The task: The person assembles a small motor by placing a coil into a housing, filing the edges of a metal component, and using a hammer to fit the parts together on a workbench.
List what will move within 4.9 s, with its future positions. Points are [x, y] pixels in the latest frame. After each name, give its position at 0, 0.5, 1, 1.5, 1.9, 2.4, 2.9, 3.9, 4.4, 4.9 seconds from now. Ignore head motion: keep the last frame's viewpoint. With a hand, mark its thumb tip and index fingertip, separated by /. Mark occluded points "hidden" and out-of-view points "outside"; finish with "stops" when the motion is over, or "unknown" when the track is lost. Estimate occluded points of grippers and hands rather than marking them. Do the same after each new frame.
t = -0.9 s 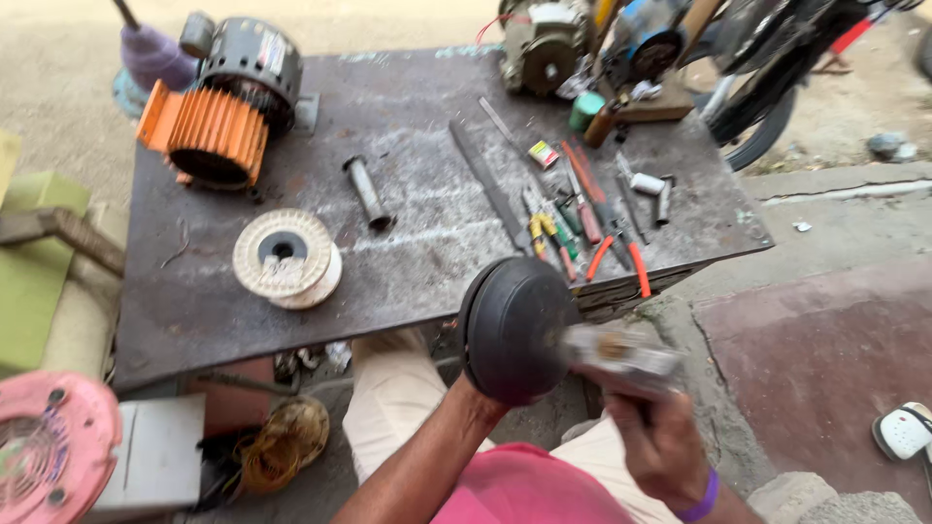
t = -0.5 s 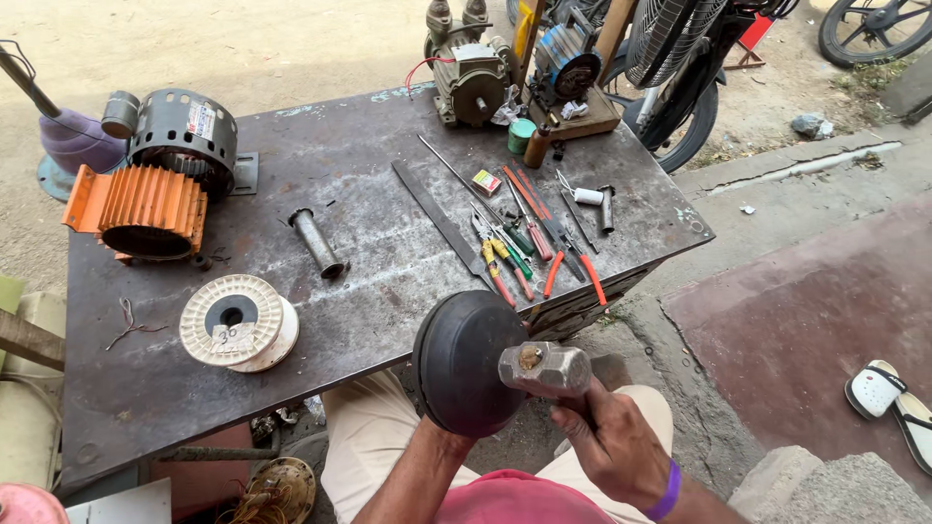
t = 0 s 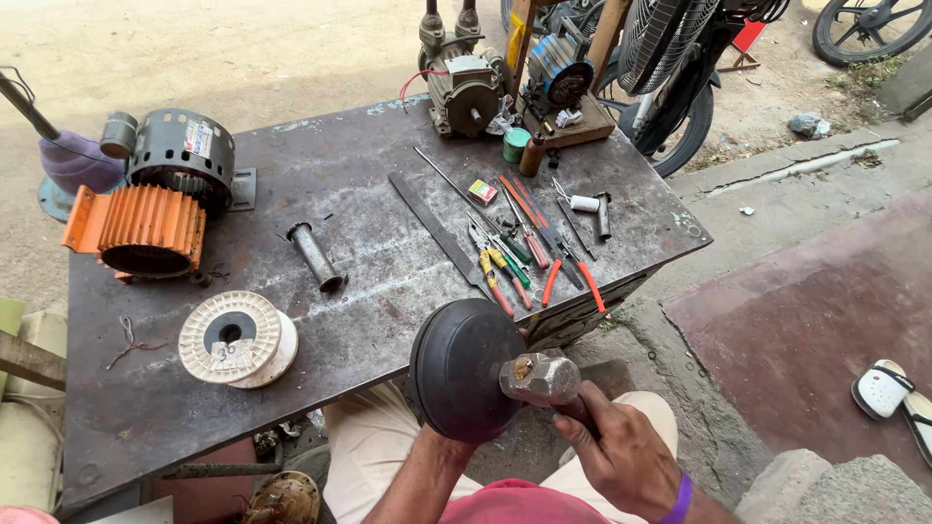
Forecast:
round black fan motor housing: [466, 370] [466, 373] [474, 380] [470, 374] [508, 331] [506, 327] [460, 331] [480, 331] [483, 336] [489, 341]
wooden-handled hammer: [562, 402] [563, 402] [566, 405] [569, 389] [615, 308] [598, 303] [538, 306] [565, 305] [566, 312] [589, 310]
left hand: [474, 347]/[497, 322] [476, 349]/[500, 327] [489, 361]/[507, 328] [481, 363]/[500, 337] [475, 311]/[471, 268] [520, 329]/[465, 258] [462, 314]/[414, 253] [486, 320]/[432, 258] [489, 327]/[464, 266] [458, 310]/[467, 280]
right hand: [562, 419]/[561, 403] [561, 418]/[560, 400] [562, 415]/[553, 389] [567, 409]/[551, 386] [603, 308]/[591, 305] [580, 314]/[589, 299] [513, 307]/[520, 297] [539, 315]/[550, 300] [539, 318]/[550, 306] [561, 305]/[562, 301]

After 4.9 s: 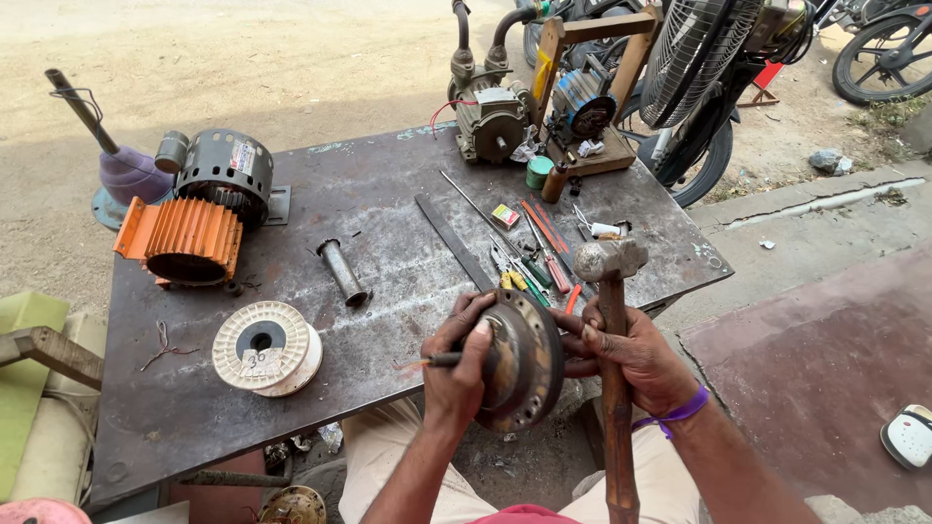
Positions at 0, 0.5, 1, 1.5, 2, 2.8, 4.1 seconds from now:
round black fan motor housing: [513, 360] [486, 355] [486, 343] [494, 354] [486, 364] [435, 322] [429, 315]
wooden-handled hammer: [615, 332] [622, 379] [582, 374] [581, 369] [592, 358] [692, 259] [659, 233]
left hand: [483, 328]/[491, 298] [477, 317]/[523, 300] [482, 318]/[517, 301] [463, 323]/[500, 300] [456, 336]/[489, 325] [435, 302]/[435, 283] [455, 323]/[394, 264]
right hand: [586, 327]/[587, 322] [599, 382]/[613, 383] [590, 378]/[583, 372] [588, 379]/[594, 367] [589, 373]/[590, 355] [679, 275]/[697, 262] [526, 231]/[515, 220]

